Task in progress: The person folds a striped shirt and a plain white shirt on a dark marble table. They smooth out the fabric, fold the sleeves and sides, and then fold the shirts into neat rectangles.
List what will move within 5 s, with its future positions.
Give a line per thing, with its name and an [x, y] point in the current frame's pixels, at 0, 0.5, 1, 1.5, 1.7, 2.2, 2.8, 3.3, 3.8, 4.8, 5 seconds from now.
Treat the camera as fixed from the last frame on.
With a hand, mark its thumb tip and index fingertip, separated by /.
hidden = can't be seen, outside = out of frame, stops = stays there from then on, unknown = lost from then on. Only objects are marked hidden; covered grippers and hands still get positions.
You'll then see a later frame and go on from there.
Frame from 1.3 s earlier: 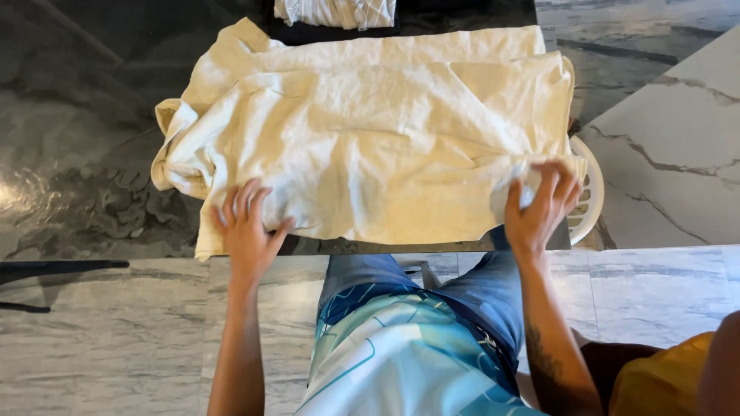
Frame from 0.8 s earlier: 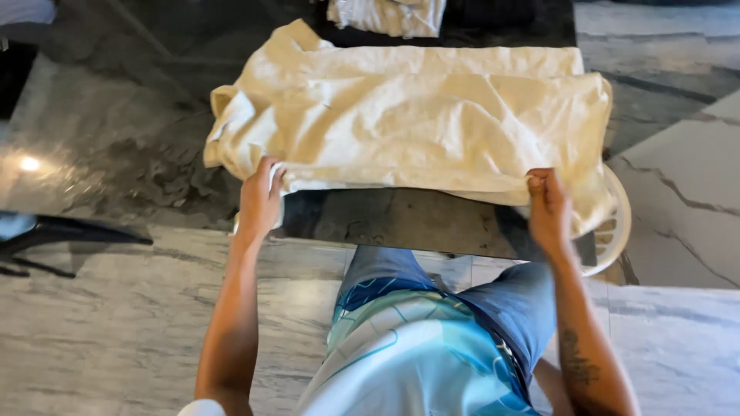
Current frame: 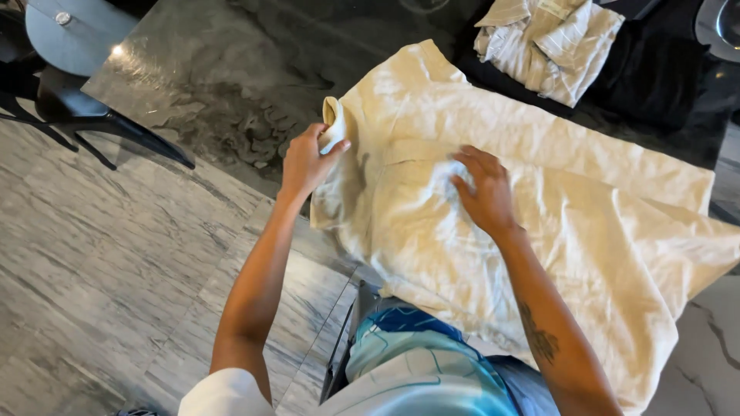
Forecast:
plain cream-white shirt: [509, 220] [488, 197] [482, 175] [487, 185] [496, 184] [501, 198] [492, 213] [560, 177] [543, 165] [520, 184] [525, 184]
left hand: [346, 146]/[330, 136] [313, 150]/[307, 156] [318, 147]/[315, 165] [301, 131]/[287, 142] [316, 141]/[309, 121] [435, 163]/[437, 143] [484, 101]/[485, 87] [490, 30]/[480, 40] [548, 105]/[556, 80] [512, 179]/[516, 148] [488, 174]/[479, 142]
right hand: [455, 179]/[455, 159] [441, 148]/[455, 122] [349, 139]/[349, 111] [396, 111]/[396, 88] [484, 119]/[485, 108] [644, 302]/[669, 312] [709, 208]/[718, 222] outside [723, 127]/outside [656, 308]/[671, 292] [633, 286]/[652, 258]

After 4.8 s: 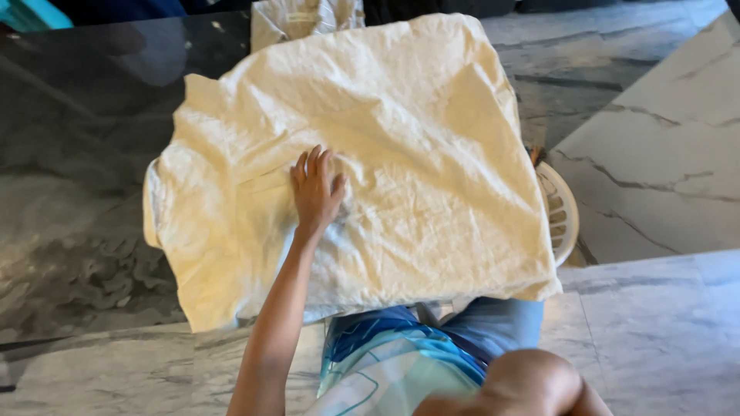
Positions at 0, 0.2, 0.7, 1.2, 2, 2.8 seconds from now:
left hand: [344, 179]/[329, 153] [320, 189]/[296, 167] [302, 187]/[280, 163] [289, 202]/[262, 180] [255, 225]/[244, 205] [156, 251]/[151, 252]
right hand: [489, 222]/[489, 203] [426, 235]/[424, 205] [451, 270]/[446, 231] [445, 200]/[450, 174] [534, 222]/[529, 220] [547, 232]/[555, 234]

